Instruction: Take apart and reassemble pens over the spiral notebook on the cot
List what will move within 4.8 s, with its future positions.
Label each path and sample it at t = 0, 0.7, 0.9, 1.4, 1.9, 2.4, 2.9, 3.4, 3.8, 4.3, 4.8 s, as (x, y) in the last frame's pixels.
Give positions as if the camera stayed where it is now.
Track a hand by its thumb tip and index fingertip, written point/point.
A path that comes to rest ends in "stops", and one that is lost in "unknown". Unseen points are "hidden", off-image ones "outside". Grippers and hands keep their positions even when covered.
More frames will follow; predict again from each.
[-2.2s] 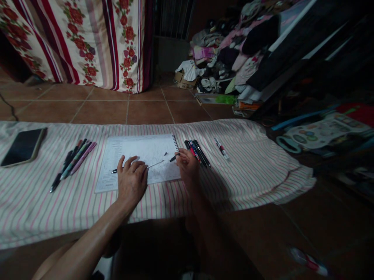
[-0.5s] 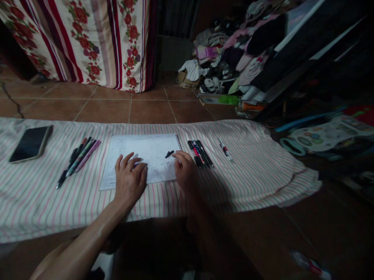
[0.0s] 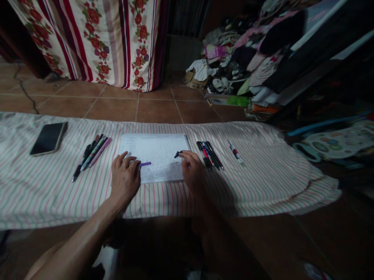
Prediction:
purple pen barrel with black clip: (142, 164) (143, 160) (142, 160) (144, 161) (142, 162) (141, 161) (142, 160) (147, 159) (146, 158) (144, 155) (141, 155)
thin pen ink refill: (174, 163) hidden hidden hidden hidden hidden hidden (167, 155) stops
left hand: (139, 167)/(141, 163) (137, 165)/(143, 158) (138, 162)/(143, 157) (140, 163)/(144, 160) (138, 164)/(142, 161) (136, 166)/(144, 160) (137, 164)/(145, 158) (140, 163)/(146, 157) (141, 161)/(144, 156) (144, 158)/(143, 158) (140, 158)/(143, 156)
right hand: (184, 158)/(178, 154) (180, 155)/(173, 151) (180, 155)/(173, 151) (180, 158)/(173, 154) (162, 157)/(157, 155) (159, 157)/(157, 157) (165, 156)/(160, 150) (164, 156)/(161, 152) stops

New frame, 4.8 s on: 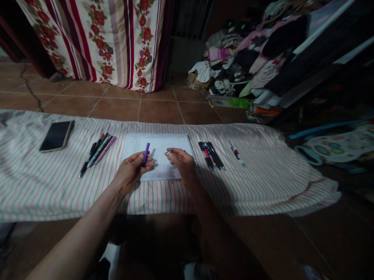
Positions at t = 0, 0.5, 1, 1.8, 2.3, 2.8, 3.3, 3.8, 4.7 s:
purple pen barrel with black clip: (146, 154) (148, 154) (151, 157) (150, 159) (151, 161) (151, 160) stops
left hand: (145, 157)/(148, 155) (147, 157)/(149, 155) (150, 160)/(150, 157) (145, 161)/(147, 158) (145, 162)/(149, 160) (145, 162)/(149, 156) (146, 161)/(149, 156) (150, 161)/(155, 159) (162, 163)/(163, 161)
right hand: (169, 154)/(167, 150) (169, 154)/(167, 150) (169, 155)/(165, 151) (167, 157)/(162, 153) (167, 158)/(163, 156) (168, 157)/(164, 155) (168, 157)/(165, 154) (169, 155)/(167, 151) (163, 163)/(162, 157)

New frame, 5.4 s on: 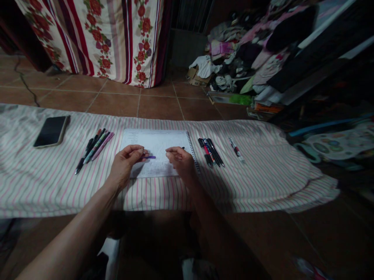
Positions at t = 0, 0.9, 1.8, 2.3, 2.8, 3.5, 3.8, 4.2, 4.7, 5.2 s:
left hand: (146, 151)/(144, 150) (146, 157)/(145, 155) (142, 153)/(143, 149) (143, 153)/(143, 149) (148, 152)/(147, 151) (153, 158)/(155, 154) (151, 157)/(153, 155) (153, 160)/(155, 158) (168, 176)/(171, 175) (158, 166)/(160, 165)
right hand: (166, 155)/(165, 153) (163, 161)/(160, 163) (163, 157)/(162, 160) (163, 157)/(162, 160) (164, 157)/(162, 160) (164, 157)/(163, 160) (164, 157)/(162, 160) stops

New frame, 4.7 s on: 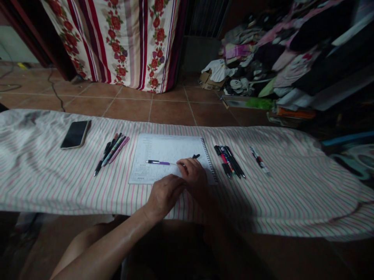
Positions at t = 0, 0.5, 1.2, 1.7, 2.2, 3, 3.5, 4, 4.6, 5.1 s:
left hand: (183, 186)/(186, 185) (173, 174)/(175, 173) (159, 160)/(159, 158) (160, 162)/(162, 159) (163, 163)/(164, 160) (165, 163)/(164, 160) (165, 163)/(164, 161) (167, 163)/(164, 161) (169, 163)/(165, 161) (170, 168)/(170, 165)

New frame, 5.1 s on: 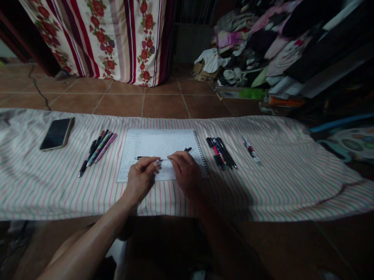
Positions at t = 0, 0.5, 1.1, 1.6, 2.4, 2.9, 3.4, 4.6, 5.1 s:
purple pen barrel with black clip: (147, 157) (147, 157) (147, 157) (147, 157) (147, 157) (147, 157) (147, 157) (152, 159) (153, 163)
left hand: (159, 164)/(160, 160) (160, 164)/(162, 162) (158, 164)/(163, 162) (160, 165)/(164, 164) (160, 165)/(162, 161) (161, 165)/(161, 162) (161, 165)/(158, 159) (150, 161)/(153, 158) (152, 162)/(155, 159)
right hand: (173, 159)/(167, 158) (173, 160)/(166, 160) (171, 161)/(165, 161) (169, 163)/(165, 163) (167, 164)/(164, 163) (167, 163)/(165, 162) (165, 165)/(163, 162) (169, 162)/(166, 160) (170, 161)/(166, 159)

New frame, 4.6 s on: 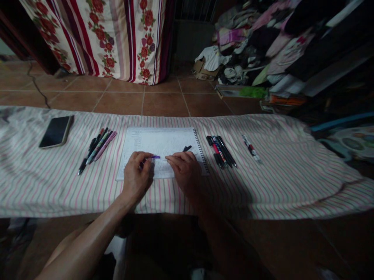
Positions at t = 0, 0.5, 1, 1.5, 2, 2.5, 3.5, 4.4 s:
purple pen barrel with black clip: (151, 157) (153, 160) (155, 161) (155, 161) (158, 162) (160, 162) (163, 162) (163, 163)
left hand: (150, 159)/(153, 156) (152, 160)/(154, 157) (156, 161)/(157, 161) (156, 161)/(157, 161) (157, 162)/(159, 162) (158, 163)/(161, 162) (162, 163)/(164, 162) (162, 163)/(164, 162)
right hand: (169, 160)/(165, 158) (169, 159)/(166, 157) (169, 160)/(166, 159) (169, 160)/(166, 159) (168, 160)/(166, 160) (168, 161)/(164, 160) (175, 162)/(167, 149) (181, 160)/(178, 161)

